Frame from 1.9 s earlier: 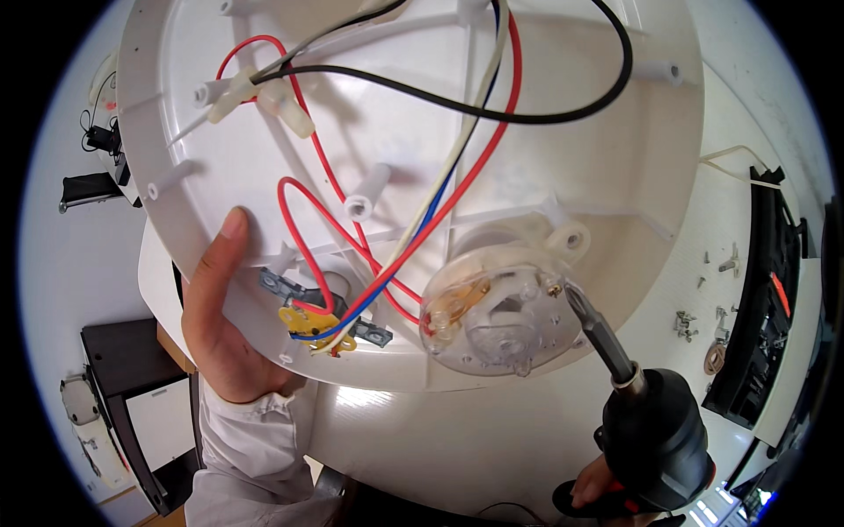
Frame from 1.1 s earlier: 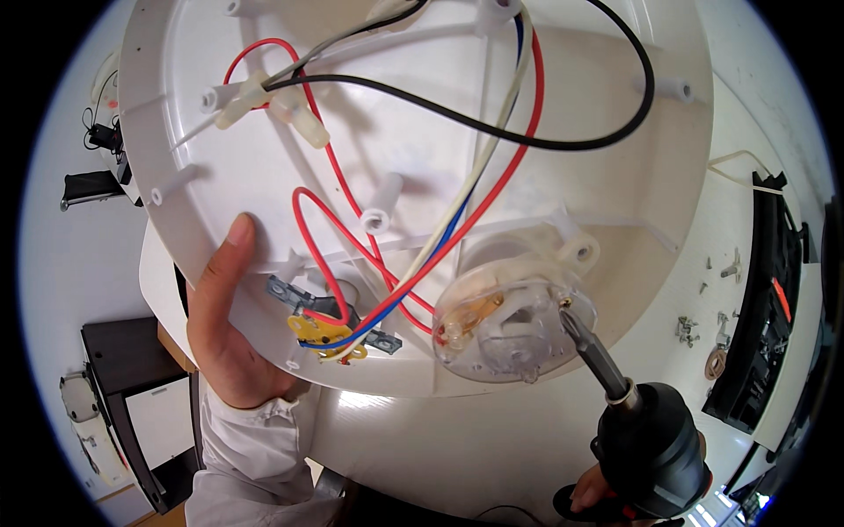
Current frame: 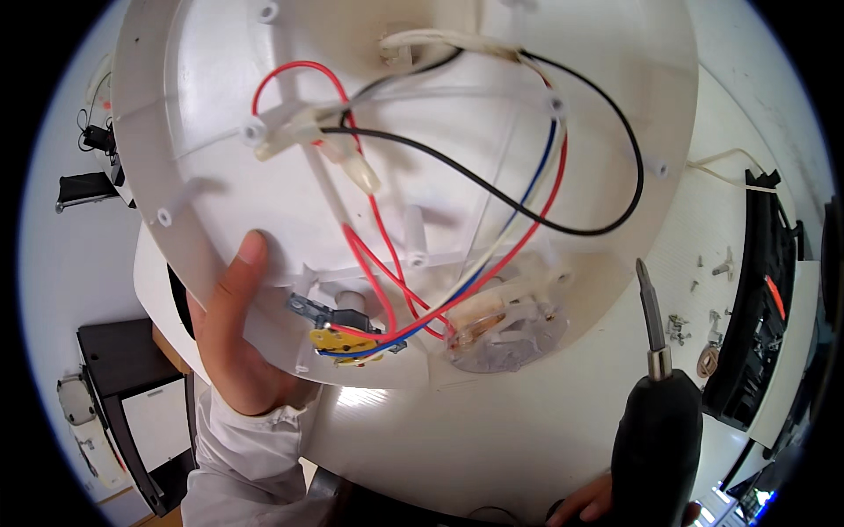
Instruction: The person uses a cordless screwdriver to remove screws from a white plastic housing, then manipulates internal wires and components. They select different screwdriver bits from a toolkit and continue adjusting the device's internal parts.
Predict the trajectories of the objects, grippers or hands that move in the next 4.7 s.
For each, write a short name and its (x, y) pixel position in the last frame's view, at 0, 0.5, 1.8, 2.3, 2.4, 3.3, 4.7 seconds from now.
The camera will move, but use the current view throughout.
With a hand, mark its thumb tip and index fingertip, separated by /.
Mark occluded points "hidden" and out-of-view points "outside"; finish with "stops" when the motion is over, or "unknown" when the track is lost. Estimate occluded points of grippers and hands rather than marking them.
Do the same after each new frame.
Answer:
white plastic fan base housing with wires: (406, 171) (410, 193) (416, 204) (413, 201) (410, 199) (404, 196) (397, 179)
black and red cordless screwdriver: (657, 451) (571, 490) (577, 487) (596, 478) (606, 475) (634, 473) (619, 468)
long screwdriver bit: (650, 304) (544, 365) (559, 364) (574, 346) (577, 339) (581, 337) (566, 331)
left hand: (229, 243)/(242, 206) (246, 249)/(237, 207) (218, 269)/(231, 227) (262, 330)/(255, 266) (266, 328)/(268, 257) (272, 375)/(327, 252) (266, 356)/(329, 240)
right hand: (590, 516)/(558, 513) outside outside outside/(529, 516) outside/(529, 514) outside/(576, 524) outside/(574, 504)

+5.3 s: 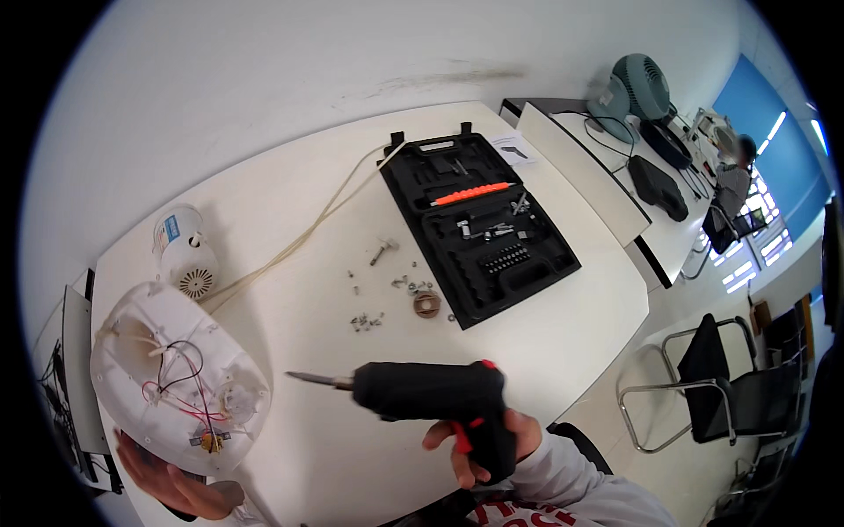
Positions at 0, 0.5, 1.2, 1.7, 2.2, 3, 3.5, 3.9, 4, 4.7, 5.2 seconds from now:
black and red cordless screwdriver: (448, 395) (510, 421) (635, 405) (582, 344) (555, 363) (545, 337) stops
long screwdriver bit: (311, 378) (401, 443) (382, 456) (370, 464) (379, 455) (450, 327) hidden hidden hidden hidden hidden
black bit holder strip with bits: (502, 254) (502, 254) (502, 254) (502, 254) (502, 254) (502, 254) (496, 257) (497, 250) (498, 249) (515, 245) (523, 240)
left hand: (165, 465)/(119, 443) (332, 475)/(309, 439) (368, 524)/outside (370, 471)/(362, 470) (373, 462)/(367, 462) (439, 335)/(427, 338) (453, 249)/(447, 247) (449, 251)/(445, 243) (449, 252)/(446, 242) (510, 239)/(503, 241) (517, 233)/(512, 235)
right hand: (519, 410)/(424, 405) (560, 423)/(497, 416) (661, 422)/(632, 395) (620, 357)/(584, 330) (581, 383)/(555, 354) (524, 264)/(510, 247) (491, 262)/(488, 254) (496, 252)/(492, 243) (497, 249)/(493, 241) (529, 213)/(513, 221) (543, 211)/(518, 217)

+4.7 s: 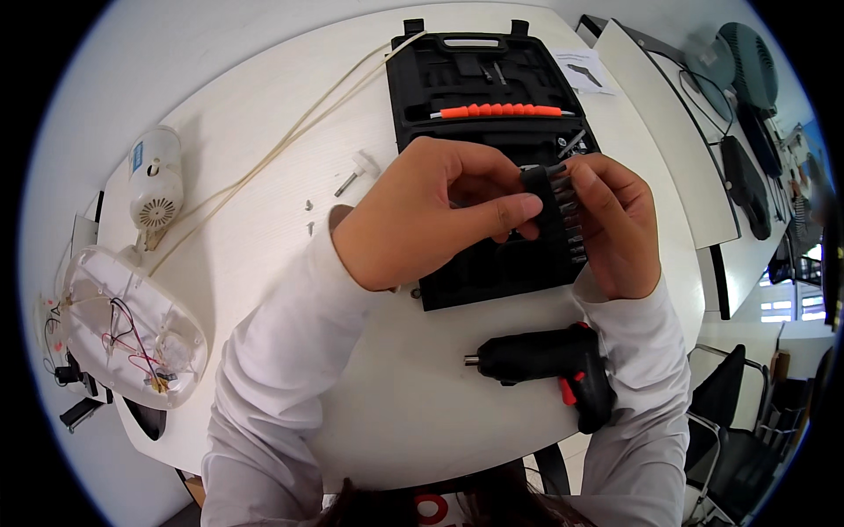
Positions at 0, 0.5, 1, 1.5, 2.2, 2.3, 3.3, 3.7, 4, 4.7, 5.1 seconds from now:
black bit holder strip with bits: (546, 217) (560, 215) (564, 212) (560, 216) (535, 208) (534, 208) (509, 177) (497, 168) (487, 172) (511, 200) (521, 197)
short screwdriver bit: hidden hidden hidden hidden (554, 172) (553, 172) (547, 169) (552, 166) (582, 150) (571, 146) (564, 184)
left hand: (535, 209)/(527, 203) (547, 205)/(540, 202) (544, 192)/(541, 197) (539, 191)/(542, 197) (533, 199)/(523, 196) (533, 201)/(522, 197) (520, 201)/(499, 181) (498, 179)/(487, 151) (476, 184)/(466, 163) (488, 216)/(483, 203) (494, 209)/(501, 202)
right hand: (585, 168)/(555, 173) (610, 174)/(562, 170) (621, 172)/(562, 167) (609, 176)/(561, 177) (560, 186)/(543, 177) (558, 186)/(541, 176) (559, 173)/(547, 166) (577, 165)/(563, 159) (601, 147)/(591, 145) (590, 148)/(578, 144) (581, 185)/(574, 171)

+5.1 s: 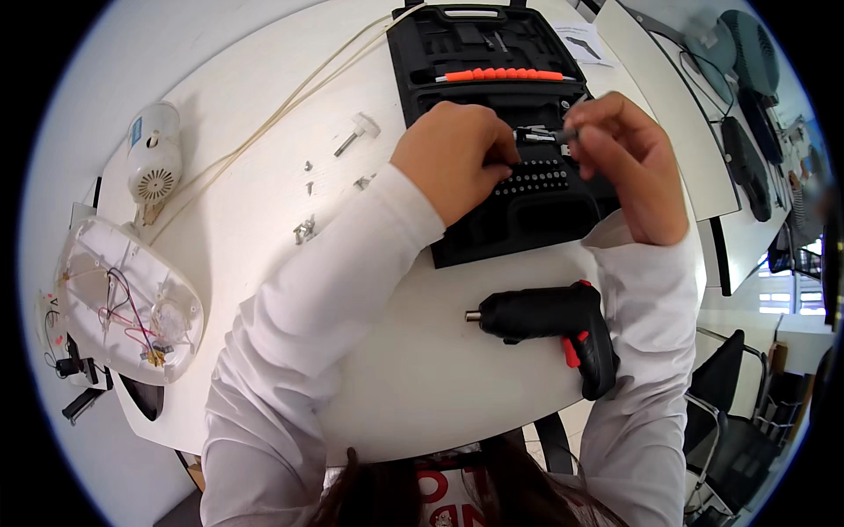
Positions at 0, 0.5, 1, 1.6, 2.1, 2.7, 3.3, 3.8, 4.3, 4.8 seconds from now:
black and red cordless screwdriver: (557, 316) (557, 316) (557, 316) (563, 292) (449, 368) (449, 391) (440, 386) (444, 423) (334, 352) (307, 349)
short screwdriver bit: (567, 136) (513, 321) (392, 376) (234, 371) (287, 402) (312, 436) (301, 426) (333, 432) (233, 307) (224, 285)
left hand: (498, 166)/(505, 159) (500, 149)/(504, 137) (377, 386)/(378, 371) (229, 381)/(237, 364) (286, 410)/(275, 400) (313, 435)/(300, 437) (305, 429)/(287, 429) (300, 449)/(287, 443) (144, 390)/(122, 368) (164, 378)/(143, 345)
right hand: (585, 136)/(577, 125) (528, 326)/(531, 313) (413, 387)/(402, 362) (565, 354)/(586, 320) (453, 442)/(474, 356) (454, 453)/(473, 374) (447, 452)/(463, 365) (440, 488)/(417, 436) (319, 435)/(320, 368) (300, 417)/(282, 357)

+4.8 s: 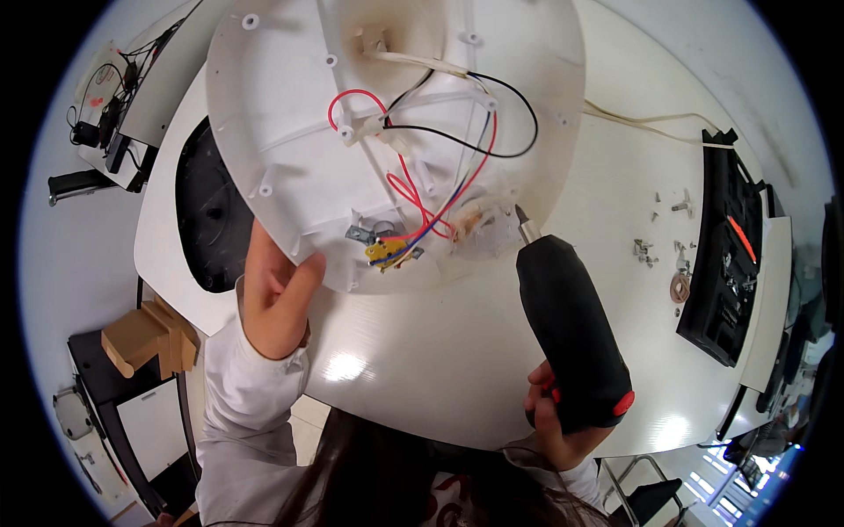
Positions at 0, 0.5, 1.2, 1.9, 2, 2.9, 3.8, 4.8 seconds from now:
white plastic fan base housing with wires: (396, 132) (400, 155) (399, 153) (407, 150) stops
black and red cordless screwdriver: (574, 336) (576, 358) (570, 356) (591, 357) (593, 361) (590, 362) (593, 363) (594, 354)
short screwdriver bit: (520, 213) (522, 248) (515, 248) (525, 249) (527, 253) (523, 252) (528, 252) (532, 246)
left hand: (311, 258)/(293, 184) (299, 261)/(276, 201) (301, 257)/(278, 202) (311, 291)/(288, 208) (305, 296)/(287, 213) (304, 293)/(281, 207) (309, 290)/(280, 200) (320, 288)/(287, 195)
right hand: (551, 402)/(575, 339) (556, 422)/(559, 388) (556, 430)/(554, 407) (582, 442)/(582, 427) (583, 444)/(582, 430) (586, 410)/(580, 404) (577, 441)/(578, 425) (566, 428)/(599, 383)

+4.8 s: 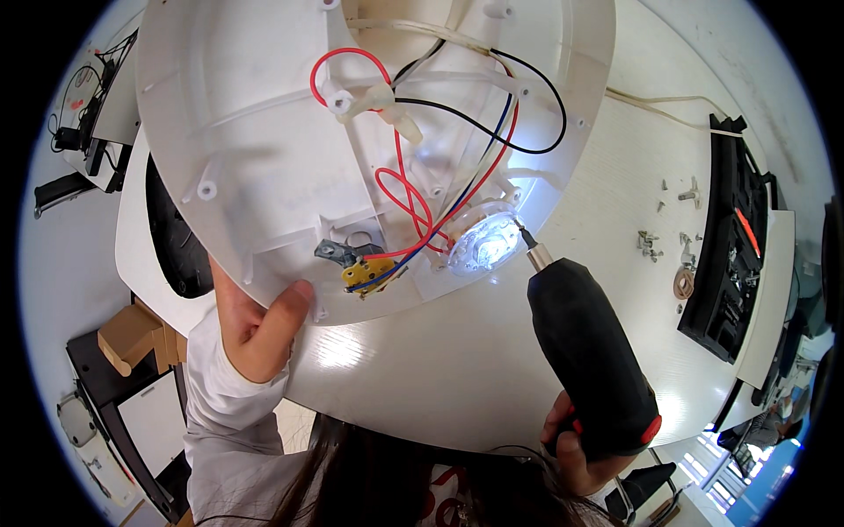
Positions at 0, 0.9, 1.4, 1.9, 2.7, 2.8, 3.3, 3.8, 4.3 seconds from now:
white plastic fan base housing with wires: (377, 132) (374, 132) (365, 120) (380, 112) (380, 97) (378, 98) (393, 100) (386, 118) (387, 118)
black and red cordless screwdriver: (591, 356) (589, 354) (581, 352) (597, 348) (615, 337) (616, 338) (568, 368) stops
short screwdriver bit: (526, 236) (522, 236) (515, 238) (537, 236) (573, 231) (573, 231) (503, 258) (508, 250) (504, 245)
left hand: (291, 295)/(251, 194) (289, 298)/(168, 181) (429, 317)/(477, 293) (452, 279)/(493, 226) (423, 281)/(474, 246) (427, 279)/(473, 245) (459, 301)/(497, 230) (458, 287)/(505, 220) (460, 285)/(512, 219)
right hand: (559, 433)/(595, 385) (554, 428)/(600, 357) (549, 430)/(592, 360) (580, 419)/(597, 353) (601, 399)/(612, 341) (602, 400)/(613, 341) (538, 446)/(578, 373) (541, 442)/(586, 365) (532, 450)/(581, 374)

